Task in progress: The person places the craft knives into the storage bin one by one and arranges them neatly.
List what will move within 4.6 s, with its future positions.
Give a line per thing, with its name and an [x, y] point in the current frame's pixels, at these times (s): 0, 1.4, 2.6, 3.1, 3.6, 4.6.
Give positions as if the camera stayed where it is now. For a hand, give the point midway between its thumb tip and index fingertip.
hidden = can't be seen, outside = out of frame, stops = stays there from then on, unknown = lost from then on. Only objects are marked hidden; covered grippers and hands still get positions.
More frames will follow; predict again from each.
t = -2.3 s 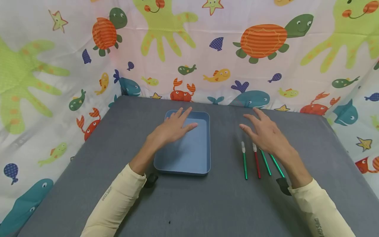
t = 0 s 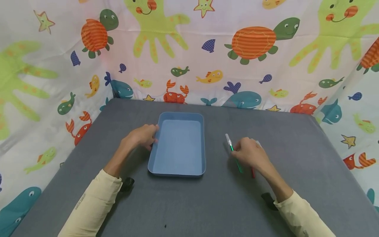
green craft knife with clear cap: [234, 153] [167, 154] [156, 158] stops
right hand: [235, 154] [169, 151] [161, 157] [174, 147] [207, 145] [255, 151]

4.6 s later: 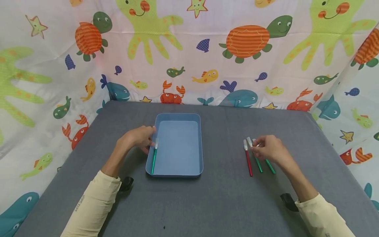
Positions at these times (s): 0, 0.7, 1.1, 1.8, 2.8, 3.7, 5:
green craft knife with clear cap: [255, 155] [255, 155] [255, 152] [217, 145] [173, 153] [157, 158] [157, 158]
right hand: [252, 149] [257, 155] [255, 155] [218, 144] [175, 154] [163, 156] [197, 138]

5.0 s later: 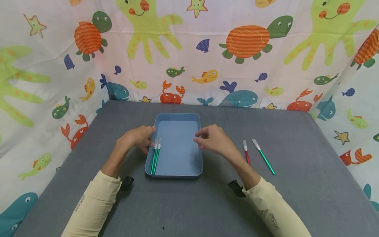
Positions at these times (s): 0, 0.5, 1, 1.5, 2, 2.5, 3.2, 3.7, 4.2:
green craft knife with clear cap: [264, 157] [264, 157] [264, 157] [264, 157] [264, 156] [263, 154] [225, 146] [189, 150] [171, 155]
right hand: [196, 138] [232, 138] [259, 145] [265, 153] [267, 154] [264, 153] [225, 142] [189, 147] [174, 154]

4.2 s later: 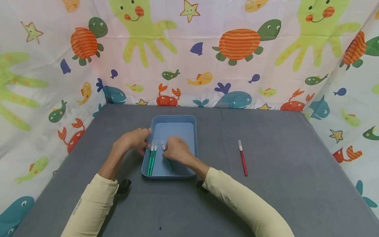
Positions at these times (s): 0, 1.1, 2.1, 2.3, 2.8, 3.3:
green craft knife with clear cap: [167, 156] [156, 160] stops
red craft knife with clear cap: [243, 158] [243, 158] [241, 158] [242, 156] [196, 149] hidden
right hand: [170, 154] [177, 146] [244, 158] [244, 157] [200, 153] unknown

